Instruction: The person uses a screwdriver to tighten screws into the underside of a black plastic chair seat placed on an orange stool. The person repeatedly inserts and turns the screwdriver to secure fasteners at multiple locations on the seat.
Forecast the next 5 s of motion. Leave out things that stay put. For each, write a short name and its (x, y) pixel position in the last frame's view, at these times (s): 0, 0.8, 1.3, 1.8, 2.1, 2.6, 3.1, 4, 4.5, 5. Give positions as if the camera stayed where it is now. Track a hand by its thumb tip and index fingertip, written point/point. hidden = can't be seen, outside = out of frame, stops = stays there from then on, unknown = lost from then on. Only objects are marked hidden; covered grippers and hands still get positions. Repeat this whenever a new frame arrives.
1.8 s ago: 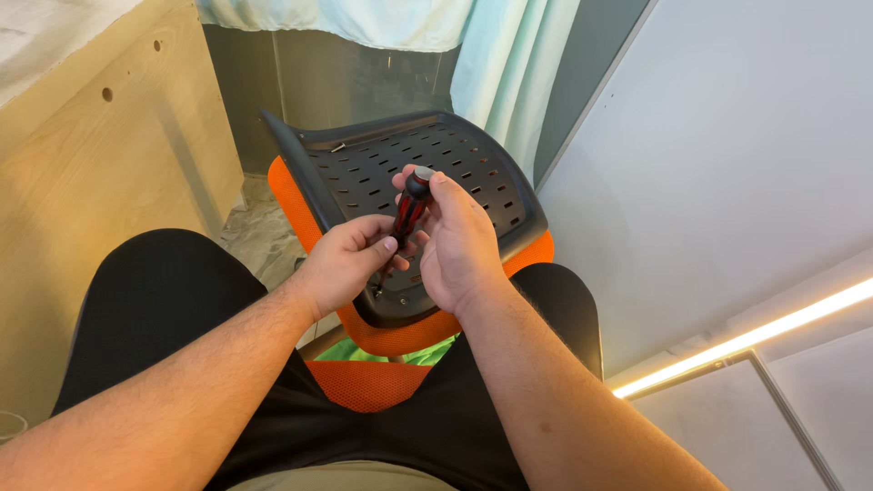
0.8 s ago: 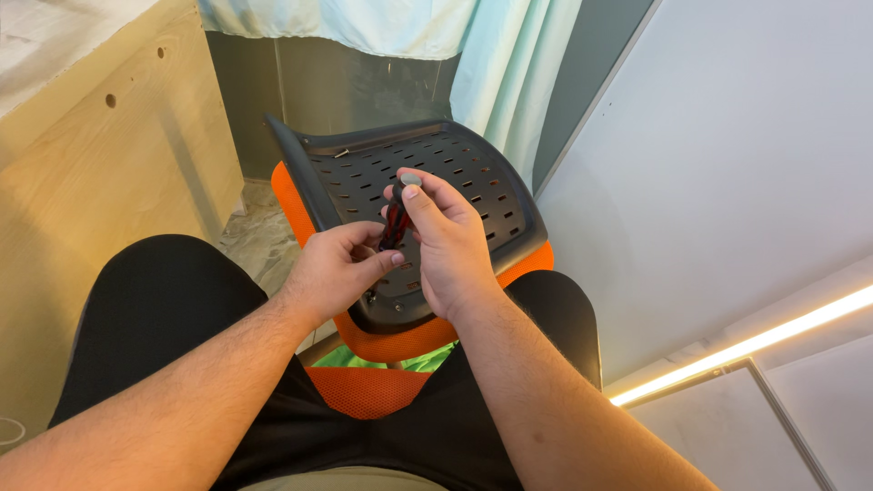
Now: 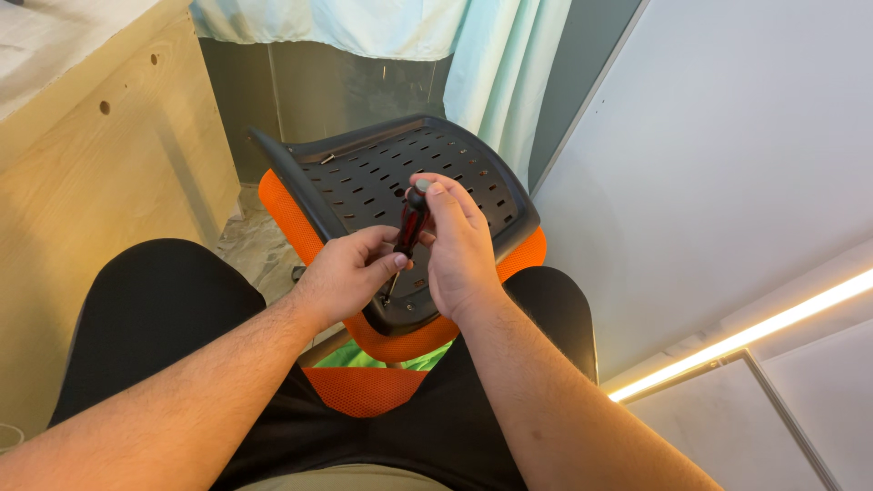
left hand: (403, 261)/(406, 243) (403, 263)/(400, 243) (399, 259)/(405, 240) (397, 262)/(398, 244) (391, 253)/(402, 242) (397, 256)/(399, 242) (394, 267)/(387, 248) (393, 267)/(392, 254) (391, 255)/(397, 247) (391, 250)/(397, 241)
right hand: (436, 189)/(420, 183) (435, 184)/(429, 184) (432, 183)/(414, 179) (412, 195)/(414, 189) (418, 192)/(409, 174) (396, 203)/(395, 174) (395, 204)/(407, 186) (394, 211)/(421, 204) (390, 192)/(403, 169) (400, 188)/(407, 154)

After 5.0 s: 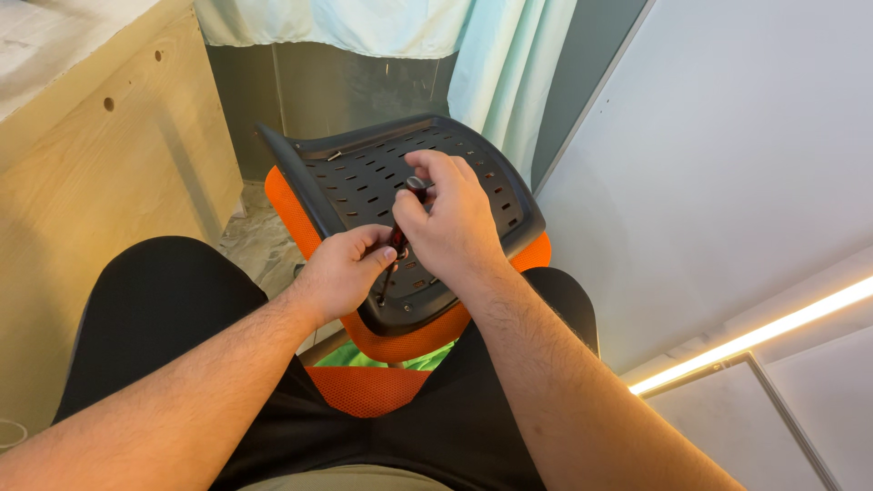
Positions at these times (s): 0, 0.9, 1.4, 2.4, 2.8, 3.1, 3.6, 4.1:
red and black screwdriver: (400, 233) (399, 240) (408, 240) (507, 273) (483, 275) (444, 263) (352, 264) (361, 279)
black perforated plastic chair seat: (387, 200) (387, 200) (387, 200) (453, 213) (448, 212) (435, 210) (397, 212) (403, 211)
orange padded swivel stool: (400, 342) (400, 342) (400, 342) (425, 346) (420, 345) (407, 348) (371, 343) (374, 346)
left hand: (395, 252)/(401, 243) (396, 264)/(398, 247) (396, 247)/(398, 237) (478, 277)/(478, 261) (464, 281)/(467, 280) (407, 233)/(411, 229) (322, 228)/(317, 195) (343, 247)/(332, 210)
right hand: (404, 190)/(412, 156) (391, 209)/(420, 196) (417, 212)/(427, 185) (496, 277)/(510, 261) (468, 281)/(477, 269) (433, 272)/(441, 250) (340, 279)/(329, 243) (355, 289)/(346, 265)

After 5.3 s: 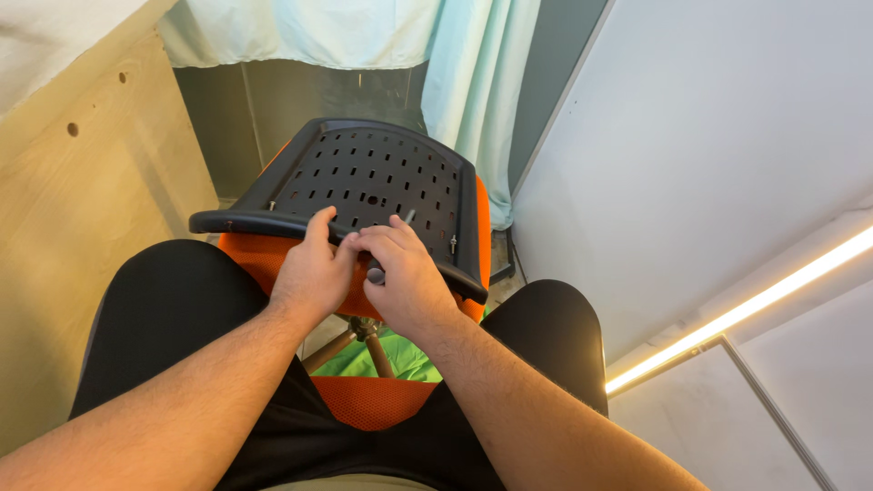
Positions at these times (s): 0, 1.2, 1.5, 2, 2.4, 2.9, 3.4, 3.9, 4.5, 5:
red and black screwdriver: (381, 266) (390, 242) (407, 239) (403, 251) (412, 250) stops
black perforated plastic chair seat: (368, 199) (352, 191) (343, 204) (336, 217) (336, 216) (334, 217) (337, 214) (336, 218) stops
orange padded swivel stool: (357, 297) (351, 289) (354, 314) (354, 351) (360, 355) stops
small metal screw: (273, 205) (273, 205) (273, 205) (273, 205) (273, 205) (317, 288) hidden hidden hidden (334, 307)
left hand: (355, 238)/(328, 210) (321, 255)/(317, 241) (333, 260)/(321, 279) (356, 309)/(360, 302) (329, 310)/(316, 291) (323, 291)/(307, 267) (327, 290)/(319, 279) (359, 299)/(358, 303) (341, 312)/(339, 304) (339, 309)/(331, 300)
right hand: (377, 275)/(355, 244) (385, 248)/(383, 231) (404, 246)/(400, 229) (399, 257)/(394, 239) (404, 259)/(401, 237) stops

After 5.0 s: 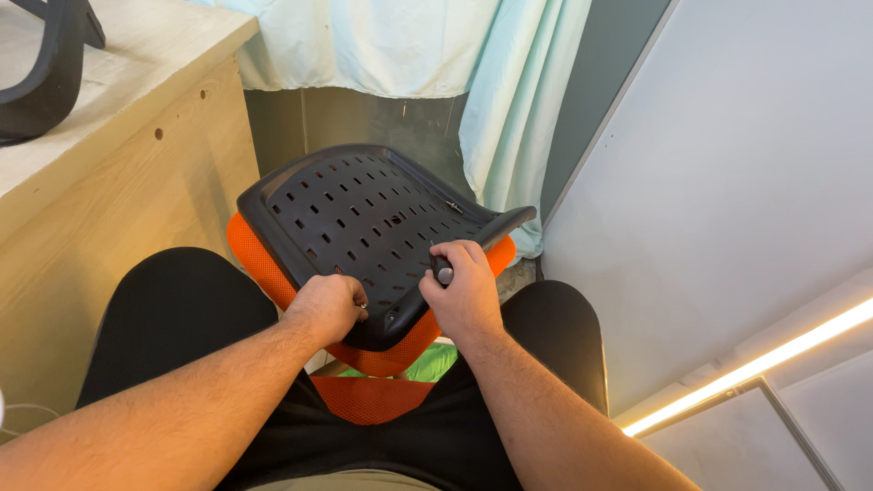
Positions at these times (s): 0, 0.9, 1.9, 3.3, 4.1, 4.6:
red and black screwdriver: (442, 269) (397, 240) (382, 234) (373, 236) (376, 245) (368, 241)
left hand: (366, 317)/(359, 307) (367, 322)/(362, 313) (384, 326)/(370, 318) (373, 317)/(369, 310) stops
right hand: (429, 276)/(435, 254) (390, 237)/(404, 197) (367, 236)/(375, 192) (361, 240)/(359, 188) (369, 228)/(371, 202) (367, 221)/(355, 172)

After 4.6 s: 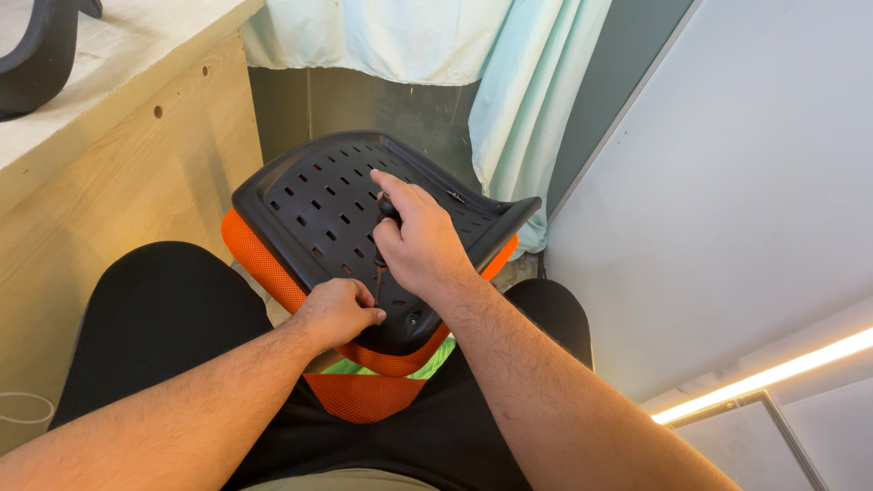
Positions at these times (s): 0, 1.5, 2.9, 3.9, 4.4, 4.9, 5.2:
left hand: (378, 319)/(367, 315) (377, 321)/(374, 316) (379, 321)/(366, 317) (377, 324)/(364, 319) (407, 341)/(384, 312) (411, 326)/(380, 327) (402, 325)/(384, 324)
right hand: (383, 217)/(372, 165) (388, 219)/(380, 174) (388, 219)/(374, 178) (392, 217)/(382, 171) (395, 221)/(391, 187) (396, 223)/(389, 185) (383, 230)/(381, 181)

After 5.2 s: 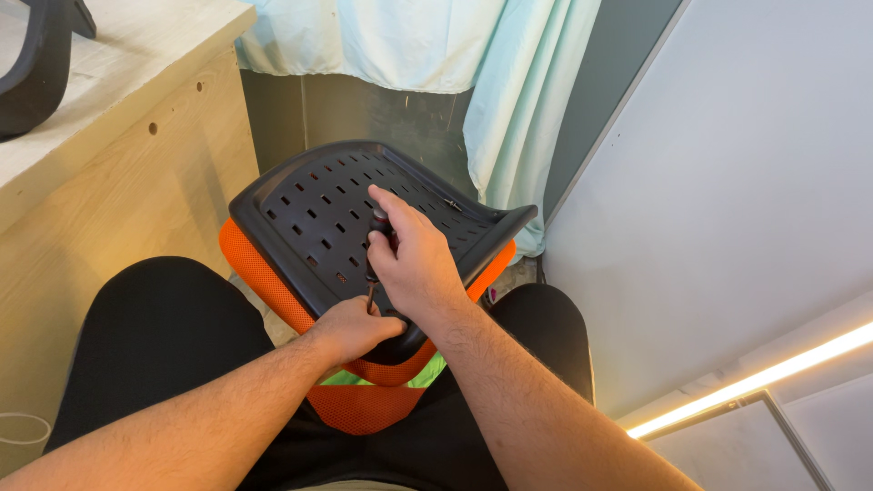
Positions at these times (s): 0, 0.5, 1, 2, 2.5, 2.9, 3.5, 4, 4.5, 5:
red and black screwdriver: (377, 245) (371, 248) (378, 264) (378, 260) (381, 258) (385, 253) (374, 249) (379, 256) stops
left hand: (398, 332)/(380, 331) (372, 328)/(369, 323) (362, 335)/(374, 297) (384, 331)/(377, 325) (383, 326)/(375, 319) (380, 327)/(378, 324) (380, 324)/(367, 320) (380, 325)/(378, 323) stops
right hand: (375, 238)/(373, 189) (364, 245)/(359, 208) (376, 225)/(368, 191) (375, 243)/(369, 209) (381, 220)/(371, 190) (395, 211)/(379, 194) (380, 211)/(365, 197) (375, 223)/(375, 194) (388, 219)/(378, 192) (389, 219)/(380, 198)

